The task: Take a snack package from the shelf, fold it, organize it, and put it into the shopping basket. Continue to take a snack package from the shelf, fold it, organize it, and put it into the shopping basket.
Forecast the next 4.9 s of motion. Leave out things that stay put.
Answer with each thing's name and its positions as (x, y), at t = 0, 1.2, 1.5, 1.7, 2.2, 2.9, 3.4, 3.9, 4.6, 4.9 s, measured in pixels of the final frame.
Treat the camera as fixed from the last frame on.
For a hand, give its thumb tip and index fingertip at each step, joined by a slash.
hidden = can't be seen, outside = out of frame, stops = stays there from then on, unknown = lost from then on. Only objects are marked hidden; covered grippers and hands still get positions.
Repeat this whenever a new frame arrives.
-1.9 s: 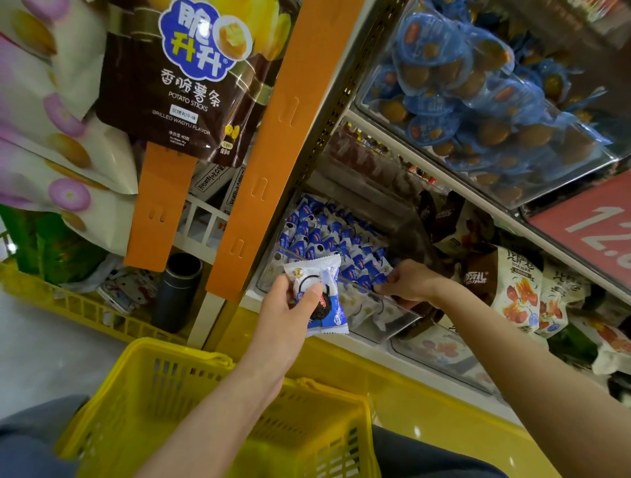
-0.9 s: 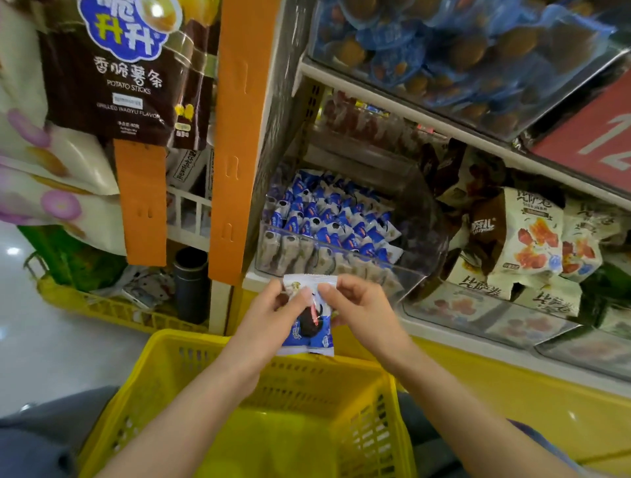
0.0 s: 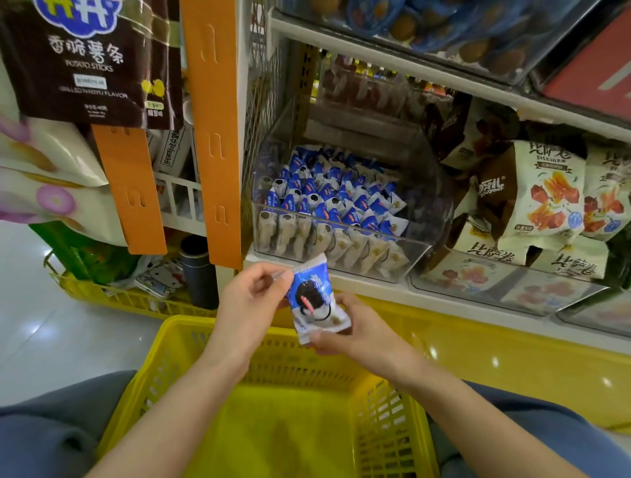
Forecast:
blue and white cookie packet: (314, 300) (340, 329) (339, 345) (353, 363) (350, 405) (312, 456) (303, 457) stops
left hand: (289, 272)/(294, 271) (320, 313)/(323, 319) (326, 317)/(316, 315) (341, 341)/(347, 344) (336, 391)/(337, 395) (298, 452)/(297, 442) (336, 362)/(334, 338) (312, 294)/(312, 273) (280, 226)/(298, 196) (281, 223)/(298, 198)
right hand: (306, 337)/(312, 305) (336, 285)/(336, 299) (339, 305)/(338, 312) (355, 322)/(353, 330) (414, 380)/(407, 387) (414, 378)/(402, 390) (412, 383)/(407, 379) (373, 286)/(362, 269) (284, 172)/(286, 163) (289, 152)/(285, 158)

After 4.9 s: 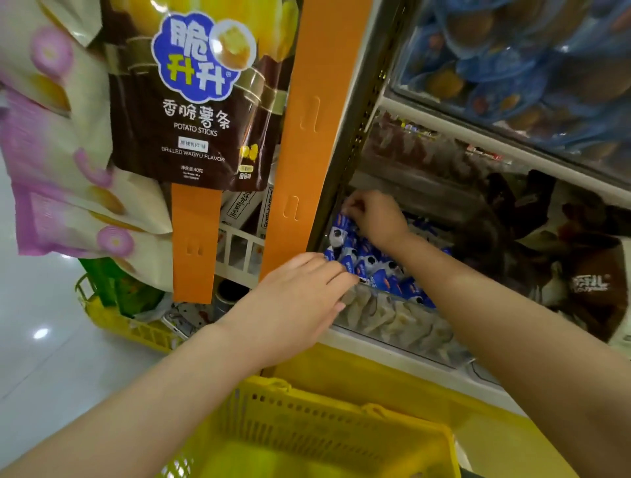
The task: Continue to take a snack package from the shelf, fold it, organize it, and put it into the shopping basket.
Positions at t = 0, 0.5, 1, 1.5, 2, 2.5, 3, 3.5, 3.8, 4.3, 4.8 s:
blue and white cookie packet: (342, 225) (355, 288) (350, 391) (362, 408) (361, 368) (359, 397) (362, 396) (371, 378) (356, 372) (355, 392) (347, 388)
left hand: (351, 298)/(369, 269) (337, 294)/(345, 305) (348, 364)/(348, 336) (353, 352)/(360, 383) (352, 366)/(343, 349) (357, 371)/(356, 370) (355, 359)/(358, 365) (374, 373)/(362, 364) (353, 373)/(357, 351) (358, 384)/(373, 375) (341, 369)/(349, 361)
right hand: (348, 208)/(342, 214) (392, 276)/(392, 281) (358, 361)/(349, 358) (360, 366)/(360, 373) (387, 365)/(376, 359) (351, 394)/(352, 353) (369, 377)/(365, 370) (358, 388)/(364, 358) (348, 395)/(353, 353) (360, 391)/(353, 363) (358, 381)/(347, 356)

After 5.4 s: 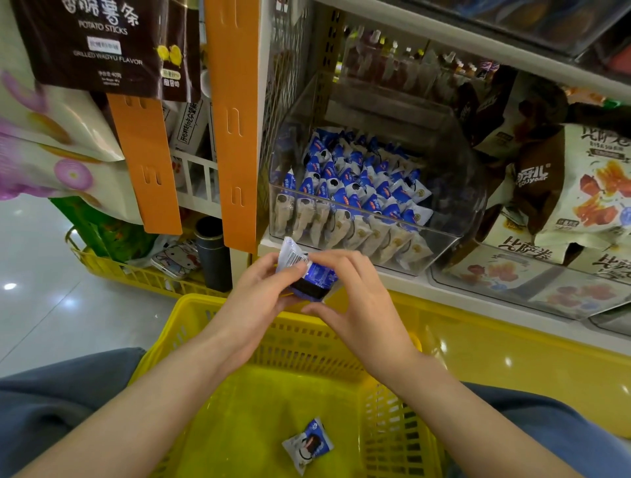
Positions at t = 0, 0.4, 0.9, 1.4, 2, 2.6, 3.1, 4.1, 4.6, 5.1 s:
blue and white cookie packet: (307, 272) (316, 263) (295, 261) (319, 252) (242, 193) (234, 190) (246, 207) (258, 199) (328, 123) (315, 166)
blue and white cookie packet: hidden hidden hidden hidden hidden (309, 156) (320, 124) (259, 240) (229, 209) (227, 198)
left hand: (303, 260)/(314, 254) (297, 259)/(313, 256) (294, 254)/(304, 239) (321, 256)/(312, 241) (236, 188)/(229, 181) (225, 178)/(222, 170) (230, 191)/(245, 185) (227, 197)/(265, 201) (215, 190)/(214, 181) (207, 176)/(214, 169)
right hand: (298, 308)/(309, 251) (319, 286)/(324, 258) (313, 277)/(312, 252) (328, 264)/(336, 250) (318, 138)/(317, 138) (296, 167)/(323, 174) (324, 103)/(329, 118) (261, 243)/(260, 216) (326, 118)/(347, 110) (305, 164)/(313, 162)

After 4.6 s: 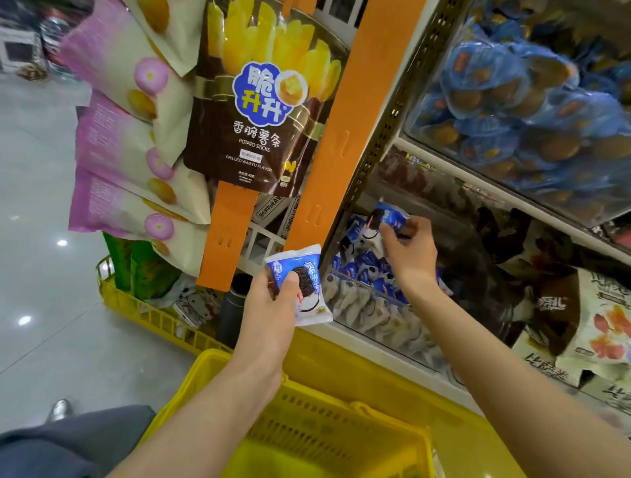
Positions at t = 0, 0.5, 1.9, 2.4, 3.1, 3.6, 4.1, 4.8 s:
blue and white cookie packet: (383, 225) (354, 250) hidden hidden hidden hidden hidden hidden
blue and white cookie packet: (300, 287) (301, 277) (356, 391) (342, 360) (347, 388) (355, 362) (346, 344) (354, 382)
left hand: (293, 269)/(291, 261) (291, 257)/(294, 251) (361, 353)/(367, 360) (323, 328)/(331, 337) (359, 352)/(359, 365) (361, 359)/(350, 346) (333, 324)/(334, 328) (359, 345)/(354, 351)
right hand: (383, 221)/(399, 217) (347, 248)/(352, 246) (363, 359)/(364, 361) (349, 385)/(352, 356) (356, 356)/(355, 365) (376, 345)/(375, 349) (344, 377)/(358, 336) (365, 353)/(362, 351)

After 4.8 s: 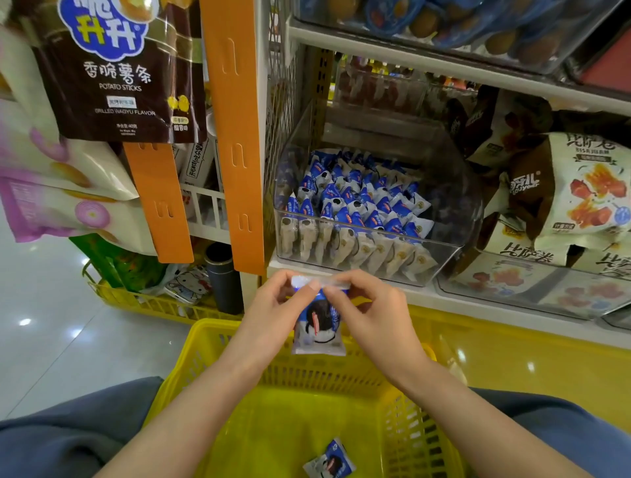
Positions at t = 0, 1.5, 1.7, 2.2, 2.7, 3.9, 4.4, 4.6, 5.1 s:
blue and white cookie packet: (319, 316) (308, 287) (317, 286) (323, 291) (319, 293) (262, 219) (265, 220) (268, 218) (303, 242)
blue and white cookie packet: hidden hidden hidden hidden hidden (333, 187) (344, 162) (331, 181) (310, 290)
left hand: (317, 280)/(318, 287) (331, 292)/(315, 265) (337, 300)/(336, 270) (320, 290)/(337, 274) (308, 284)/(314, 273) (254, 214)/(259, 210) (254, 215)/(264, 215) (258, 218)/(269, 219) (297, 242)/(314, 239)
right hand: (325, 286)/(323, 285) (320, 289)/(309, 284) (322, 289)/(316, 286) (317, 291)/(318, 274) (313, 295)/(315, 271) (323, 185)/(338, 196) (349, 140)/(354, 149) (339, 156)/(338, 166) (324, 215)/(311, 216)

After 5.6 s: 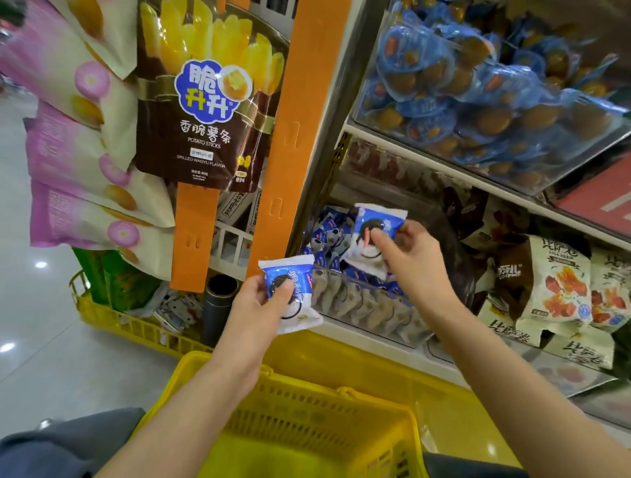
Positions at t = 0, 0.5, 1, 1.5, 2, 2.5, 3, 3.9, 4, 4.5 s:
blue and white cookie packet: (374, 239) (347, 243) (329, 245) hidden hidden hidden hidden hidden hidden hidden
blue and white cookie packet: (292, 294) (284, 286) (291, 280) (312, 319) (328, 361) (326, 372) (330, 330) (321, 380) (322, 383) (343, 348)
left hand: (291, 279)/(288, 272) (283, 271)/(279, 267) (290, 265)/(287, 261) (306, 300)/(309, 299) (335, 338)/(337, 337) (329, 335)/(338, 343) (321, 323)/(321, 316) (325, 341)/(329, 355) (324, 340)/(327, 356) (340, 354)/(334, 335)
right hand: (371, 228)/(377, 226) (337, 245)/(351, 246) (322, 236)/(333, 250) (334, 275)/(329, 270) (340, 337)/(337, 338) (335, 346)/(336, 346) (353, 334)/(357, 328) (329, 349)/(330, 353) (328, 353)/(330, 353) (359, 326)/(358, 332)

